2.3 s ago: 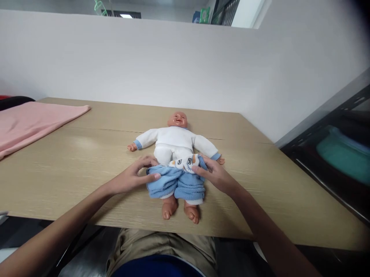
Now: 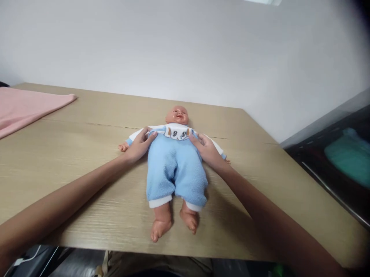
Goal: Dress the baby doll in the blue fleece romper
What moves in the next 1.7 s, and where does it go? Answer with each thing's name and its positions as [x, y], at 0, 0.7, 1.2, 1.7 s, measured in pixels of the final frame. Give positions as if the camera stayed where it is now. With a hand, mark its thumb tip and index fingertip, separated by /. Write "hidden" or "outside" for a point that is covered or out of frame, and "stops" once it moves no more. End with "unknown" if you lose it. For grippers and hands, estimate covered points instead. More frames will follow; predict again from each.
blue fleece romper: [176, 160] [176, 167] [176, 171] [177, 166]
left hand: [160, 132]/[156, 137] [156, 136]/[155, 142] [156, 147]/[157, 148] [156, 137]/[158, 139]
right hand: [186, 134]/[184, 138] [195, 144]/[191, 143] [198, 156]/[197, 156] [203, 146]/[199, 148]

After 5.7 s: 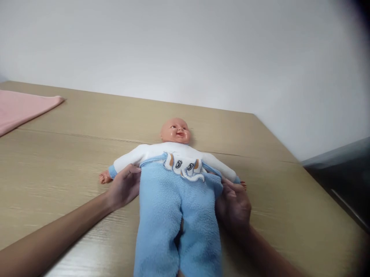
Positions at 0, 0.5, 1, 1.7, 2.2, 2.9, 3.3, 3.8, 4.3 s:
blue fleece romper: [179, 209] [178, 206] [171, 205] [163, 202] [161, 202] [163, 199] [162, 190] [163, 189] [166, 187]
baby doll: [178, 186] [177, 185] [171, 185] [172, 183] [167, 182] [168, 179] [168, 178] stops
right hand: [222, 180]/[215, 180] [206, 172]/[203, 173] [209, 167]/[209, 163] [129, 153]/[127, 153] [151, 147]/[132, 146] [143, 166]/[149, 161] [149, 149]/[153, 149] [151, 146]/[158, 147] [162, 142]/[171, 146]

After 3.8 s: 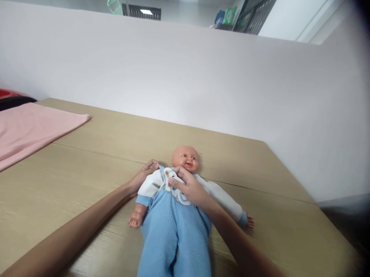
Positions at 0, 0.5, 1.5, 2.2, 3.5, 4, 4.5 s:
left hand: [162, 165]/[157, 168] [165, 168]/[164, 169] [157, 182]/[161, 173] [216, 197]/[212, 192] [212, 190]/[209, 190] [207, 182]/[208, 179] [201, 180]/[207, 179]
right hand: [167, 178]/[172, 177] [177, 174]/[184, 178] [223, 209]/[224, 197] [242, 192]/[241, 184] [221, 198]/[218, 200] [213, 182]/[211, 187] [213, 180]/[205, 182]

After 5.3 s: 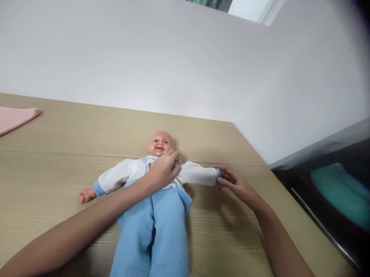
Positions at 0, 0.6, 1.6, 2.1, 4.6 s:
blue fleece romper: [153, 211] [153, 215] [157, 218] [158, 215] [133, 189]
baby doll: [155, 193] [157, 198] [157, 198] [157, 198] [134, 171]
left hand: [175, 164]/[180, 165] [183, 164]/[183, 163] [130, 188]/[131, 187] [122, 185]/[126, 180] [118, 143]/[129, 142]
right hand: [216, 177]/[212, 170] [213, 172]/[215, 165] [184, 186]/[184, 183] [195, 184]/[193, 182] [152, 182]/[146, 174]

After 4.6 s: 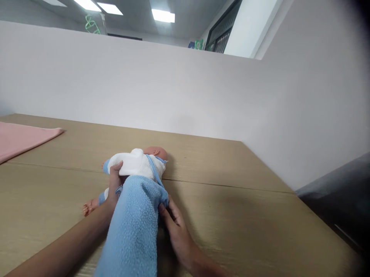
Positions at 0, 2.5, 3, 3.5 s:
blue fleece romper: [138, 212] hidden [147, 223] [155, 242]
baby doll: [140, 190] hidden [151, 197] [161, 221]
right hand: [160, 203]/[152, 194] [153, 232]/[156, 238] unknown

